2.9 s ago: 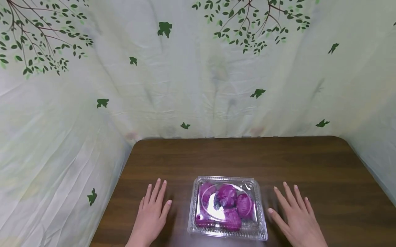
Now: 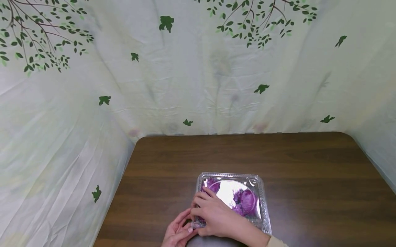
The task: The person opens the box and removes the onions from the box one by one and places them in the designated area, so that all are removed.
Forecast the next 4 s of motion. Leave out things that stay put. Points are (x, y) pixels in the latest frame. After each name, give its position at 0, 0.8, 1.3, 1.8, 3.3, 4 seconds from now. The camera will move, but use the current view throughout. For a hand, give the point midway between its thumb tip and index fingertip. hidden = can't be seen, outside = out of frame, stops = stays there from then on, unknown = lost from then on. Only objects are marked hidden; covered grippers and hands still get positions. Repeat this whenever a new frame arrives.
left hand: (187, 220) (189, 218) (190, 217) (191, 217) (190, 212) (192, 212)
right hand: (190, 226) (192, 226) (192, 225) (191, 223) (191, 223) (200, 217)

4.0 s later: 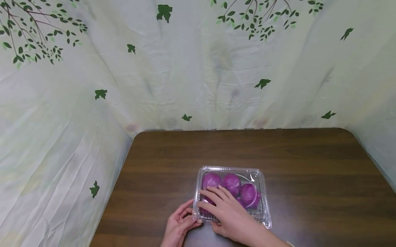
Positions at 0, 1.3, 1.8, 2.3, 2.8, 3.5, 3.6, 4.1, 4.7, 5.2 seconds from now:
clear plastic clamshell box: (231, 196) (232, 194) (231, 195) (231, 194) (231, 194) (231, 192) (231, 192) (232, 189) (231, 184) (232, 184)
left hand: (190, 208) (191, 209) (190, 209) (190, 209) (190, 208) (193, 205) (194, 204) (201, 200) stops
right hand: (199, 214) (245, 209) (250, 210) (252, 209) (257, 207) (261, 190) (263, 187) (261, 165) (254, 155) (251, 156)

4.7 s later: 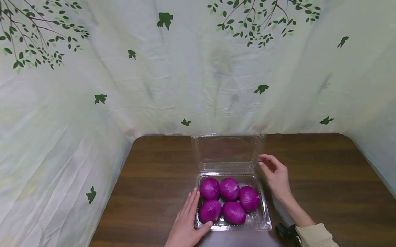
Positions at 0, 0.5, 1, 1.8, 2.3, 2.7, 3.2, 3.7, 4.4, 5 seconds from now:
purple onion: (249, 198) (249, 198) (249, 198) (249, 198) (249, 199) (249, 199) (250, 199) (255, 192) (270, 183) (276, 181)
right hand: (253, 160) (250, 161) (253, 169) (241, 198) (238, 203) (240, 201) (241, 200) (245, 193) (259, 182) (268, 180)

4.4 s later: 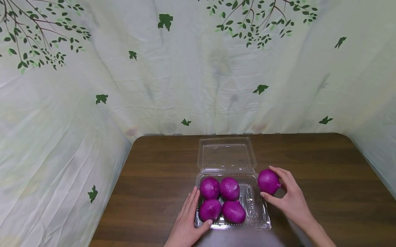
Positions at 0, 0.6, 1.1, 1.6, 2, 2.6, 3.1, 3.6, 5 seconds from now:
right hand: (258, 181) (267, 179) (268, 178) (268, 177) (270, 178) (268, 183) (249, 191) (232, 203) (224, 209)

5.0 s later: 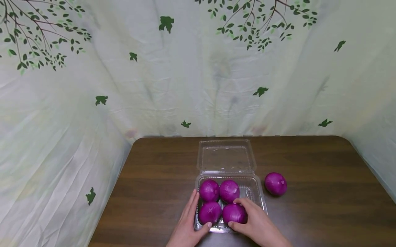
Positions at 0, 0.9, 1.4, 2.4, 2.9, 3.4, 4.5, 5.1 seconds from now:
purple onion: (235, 215) (241, 207) (253, 200) (286, 190) (296, 185) (302, 184) (298, 184) (298, 183)
right hand: (224, 212) (233, 206) (246, 201) (279, 192) (290, 184) (296, 183) (293, 183) (290, 183)

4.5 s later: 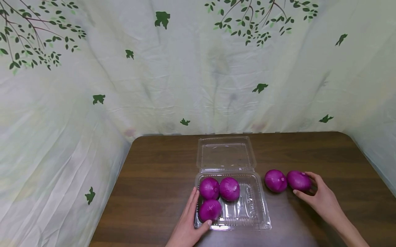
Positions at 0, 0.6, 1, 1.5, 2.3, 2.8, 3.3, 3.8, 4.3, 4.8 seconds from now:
purple onion: (230, 189) (230, 189) (230, 189) (230, 189) (230, 189) (230, 190) (232, 190) (236, 193) (247, 193) (265, 190)
right hand: (294, 181) (290, 180) (270, 186) (243, 191) (224, 187) (220, 189) (221, 189) (227, 194) (238, 193) (258, 190)

